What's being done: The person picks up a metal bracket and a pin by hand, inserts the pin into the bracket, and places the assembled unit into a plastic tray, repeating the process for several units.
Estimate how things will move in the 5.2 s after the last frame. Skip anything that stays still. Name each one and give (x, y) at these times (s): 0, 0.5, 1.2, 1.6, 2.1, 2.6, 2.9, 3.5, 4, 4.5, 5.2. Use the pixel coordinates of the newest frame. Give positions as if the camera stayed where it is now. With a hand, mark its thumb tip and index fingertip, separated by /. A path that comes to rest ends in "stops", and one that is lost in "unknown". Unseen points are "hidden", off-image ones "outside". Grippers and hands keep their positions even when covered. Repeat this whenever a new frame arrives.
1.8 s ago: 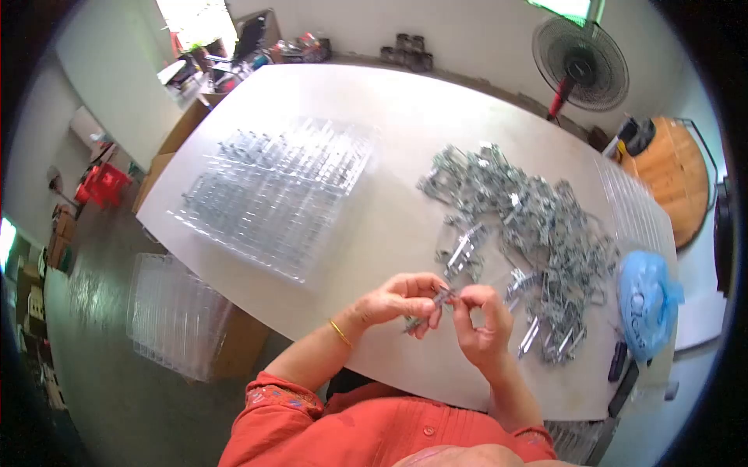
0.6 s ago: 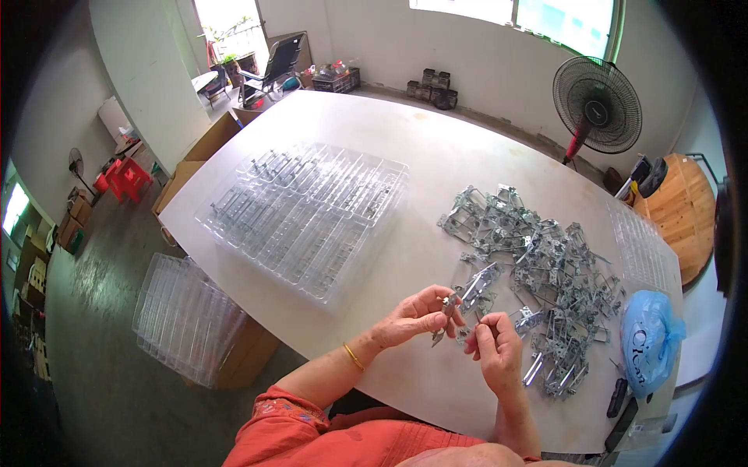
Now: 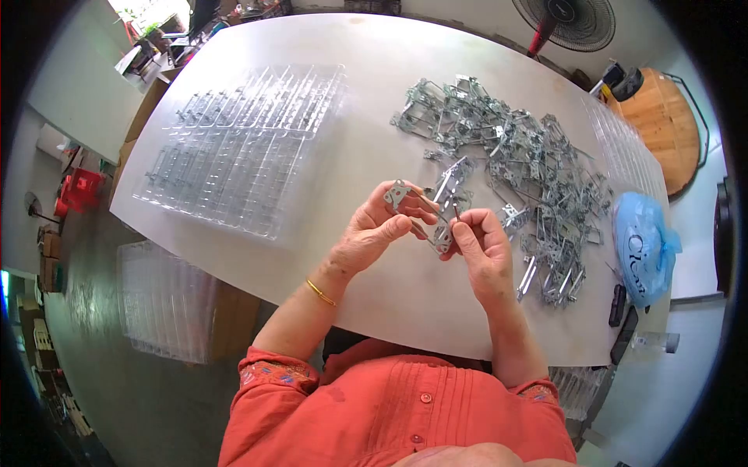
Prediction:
metal bracket: (418, 217) (433, 238) (424, 226) (428, 222) (440, 236) (436, 250) (439, 257) (433, 247) (431, 241) (468, 273) (594, 353)
thin metal pin: (456, 214) (453, 225) (456, 217) (454, 219) (452, 234) (454, 230) (471, 218) (489, 212) hidden hidden hidden
left hand: (406, 219)/(419, 186) (408, 214)/(423, 220) (414, 220)/(421, 232) (419, 232)/(422, 240) (424, 247)/(423, 253) (425, 260)/(426, 265) (425, 268)/(424, 270) (419, 258)/(420, 263) (418, 244)/(408, 250) (482, 296)/(470, 294) (592, 352)/(580, 357)
right hand: (461, 225)/(459, 224) (460, 231)/(468, 224) (468, 229)/(468, 225) (468, 234)/(470, 231) (461, 237)/(453, 220) (457, 241)/(459, 243) (470, 232)/(476, 232) (485, 227)/(492, 222) (527, 351)/(536, 351) (504, 422)/(508, 422) (470, 385)/(468, 379)

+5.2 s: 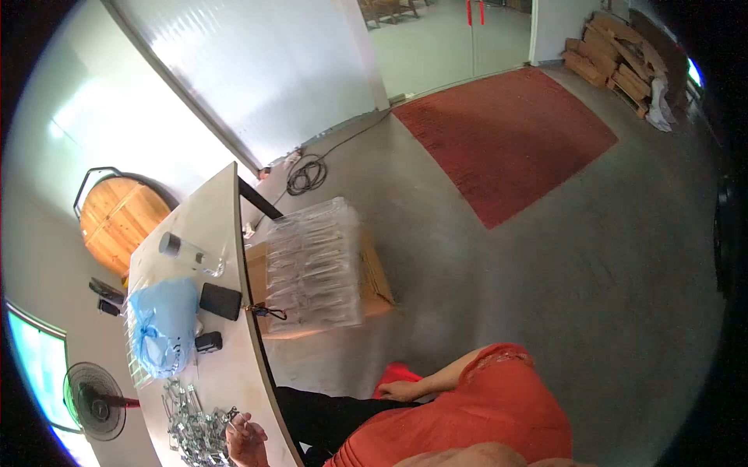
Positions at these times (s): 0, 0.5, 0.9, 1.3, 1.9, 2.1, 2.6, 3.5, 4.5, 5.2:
metal bracket: (233, 417) (229, 386) (234, 375) (237, 376) (239, 375) (259, 402) outside outside stops
left hand: (231, 430)/(244, 433) (232, 400)/(246, 396) (232, 396)/(240, 394) (236, 393)/(245, 398) (237, 390)/(242, 392) (264, 413)/(269, 415) outside outside outside outside
right hand: (380, 400)/(380, 395) (324, 413)/(325, 410) (321, 419)/(322, 416) (319, 428)/(317, 423) (318, 441)/(314, 437) (324, 448)/(315, 444) (345, 454)/(345, 451) outside outside outside

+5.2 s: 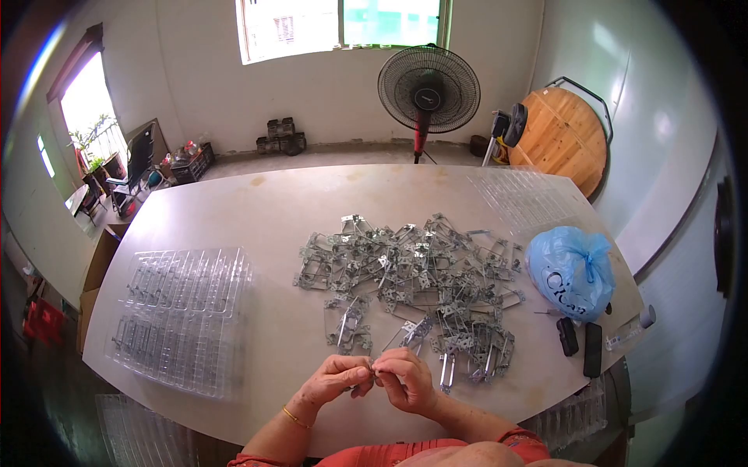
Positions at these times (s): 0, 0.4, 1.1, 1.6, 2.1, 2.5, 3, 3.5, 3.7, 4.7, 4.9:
metal bracket: (363, 375) (364, 375) (362, 376) (362, 376) (347, 362) (341, 353) (351, 356) (356, 353) (360, 356) (375, 378) (365, 360)
thin metal pin: (374, 370) (375, 370) (375, 370) (374, 370) (378, 352) (382, 338) (374, 345) (375, 346) (376, 348) (394, 343) (396, 344)
left hand: (365, 369)/(366, 387) (362, 367)/(368, 384) (362, 368)/(371, 385) (363, 368)/(369, 385) (336, 344)/(346, 363) (328, 334)/(341, 354) (346, 346)/(355, 357) (352, 351)/(359, 358) (356, 355)/(362, 360) (377, 386)/(379, 381) (365, 365)/(367, 361)
right hand: (378, 372)/(383, 365) (382, 370)/(384, 366) (381, 370)/(382, 364) (382, 369)/(382, 364) (395, 354)/(397, 346) (390, 346)/(386, 336) (386, 352)/(385, 343) (386, 352)/(387, 344) (385, 355)/(385, 343) (392, 348)/(394, 351) (396, 350)/(395, 352)

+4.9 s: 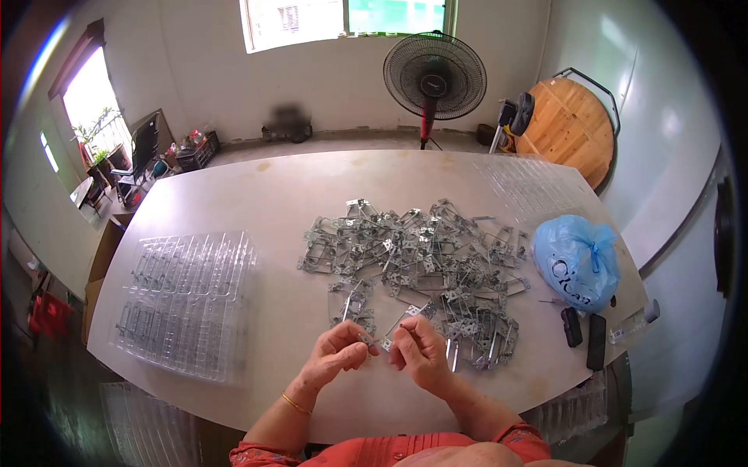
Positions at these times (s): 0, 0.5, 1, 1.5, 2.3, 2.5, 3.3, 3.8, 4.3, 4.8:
metal bracket: (368, 343) (364, 337) (363, 337) (363, 338) (364, 339) (363, 338) (349, 336) (356, 341) (376, 338) (376, 348)
thin metal pin: (400, 327) (376, 339) (375, 341) (375, 339) (376, 339) (376, 338) (380, 330) (374, 334) hidden hidden
left hand: (368, 348)/(370, 345) (363, 339)/(369, 321) (362, 341)/(372, 330) (362, 342)/(373, 331) (364, 342)/(373, 331) (364, 342)/(372, 330) (342, 319)/(361, 319) (357, 330)/(368, 323) (376, 344)/(375, 328) (375, 353)/(367, 337)
right hand: (399, 333)/(398, 335) (379, 348)/(383, 341) (378, 350)/(382, 344) (381, 347)/(385, 343) (382, 345)/(385, 341) (381, 344)/(385, 340) (388, 340)/(387, 329) (383, 342)/(384, 334) (383, 343)/(376, 326) (387, 336)/(374, 335)

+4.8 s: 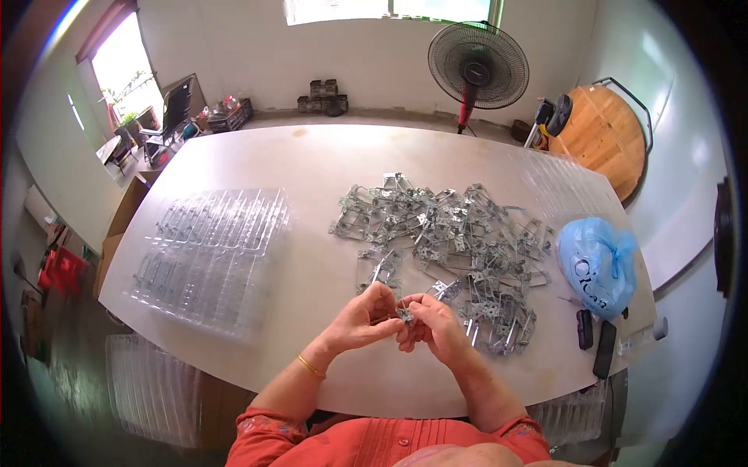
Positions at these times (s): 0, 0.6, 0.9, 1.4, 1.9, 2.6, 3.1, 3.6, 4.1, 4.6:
metal bracket: (403, 316) (405, 324) (407, 325) (418, 325) (413, 316) (415, 310) (400, 308) (401, 301) (395, 293) (397, 289)
thin metal pin: hidden hidden hidden (441, 288) hidden hidden (432, 297) (413, 310) (409, 315) (406, 312)
left hand: (402, 320)/(395, 303) (406, 337)/(396, 317) (405, 340)/(397, 318) (408, 343)/(402, 324) (410, 330)/(402, 312) (413, 325)/(412, 303) (399, 314)/(395, 309) (407, 320)/(406, 315) (404, 317)/(403, 314) (399, 315)/(397, 312)
right hand: (416, 305)/(402, 304) (410, 314)/(410, 316) (412, 314)/(416, 318) (445, 290)/(443, 290) (425, 304)/(428, 302) (424, 302)/(431, 299) (432, 300)/(443, 298) (416, 316)/(425, 315) (409, 319)/(420, 318) (410, 319)/(422, 317)

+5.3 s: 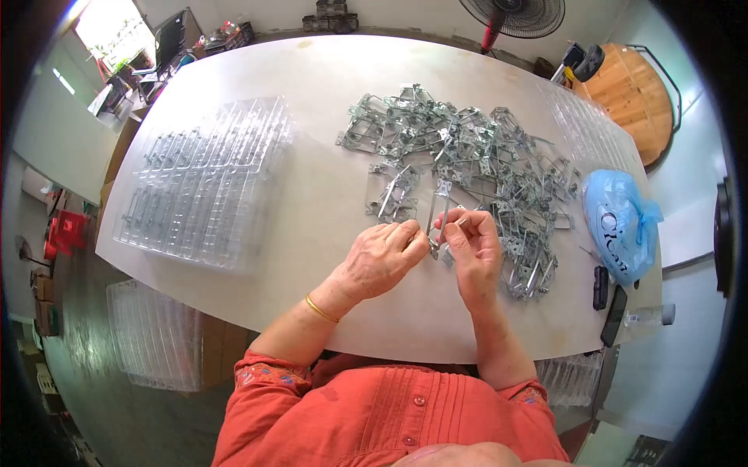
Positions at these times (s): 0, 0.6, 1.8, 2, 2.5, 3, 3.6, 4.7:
metal bracket: (438, 218) (448, 218) (378, 216) (237, 199) (143, 228) (143, 220) (144, 220) (176, 226)
thin metal pin: (460, 222) (452, 232) hidden hidden hidden hidden hidden (361, 320)
left hand: (414, 249)/(422, 240) (427, 248)/(427, 235) (365, 241)/(362, 240) (230, 223)/(230, 221) (153, 222)/(148, 229) (163, 219)/(156, 225) (167, 222)/(159, 224) (402, 245)/(381, 239)
right hand: (452, 228)/(460, 224) (455, 230)/(467, 226) (440, 251)/(454, 248) (404, 271)/(417, 265) (366, 302)/(374, 296) (367, 303)/(375, 296) (365, 305)/(373, 299) (368, 327)/(367, 319)

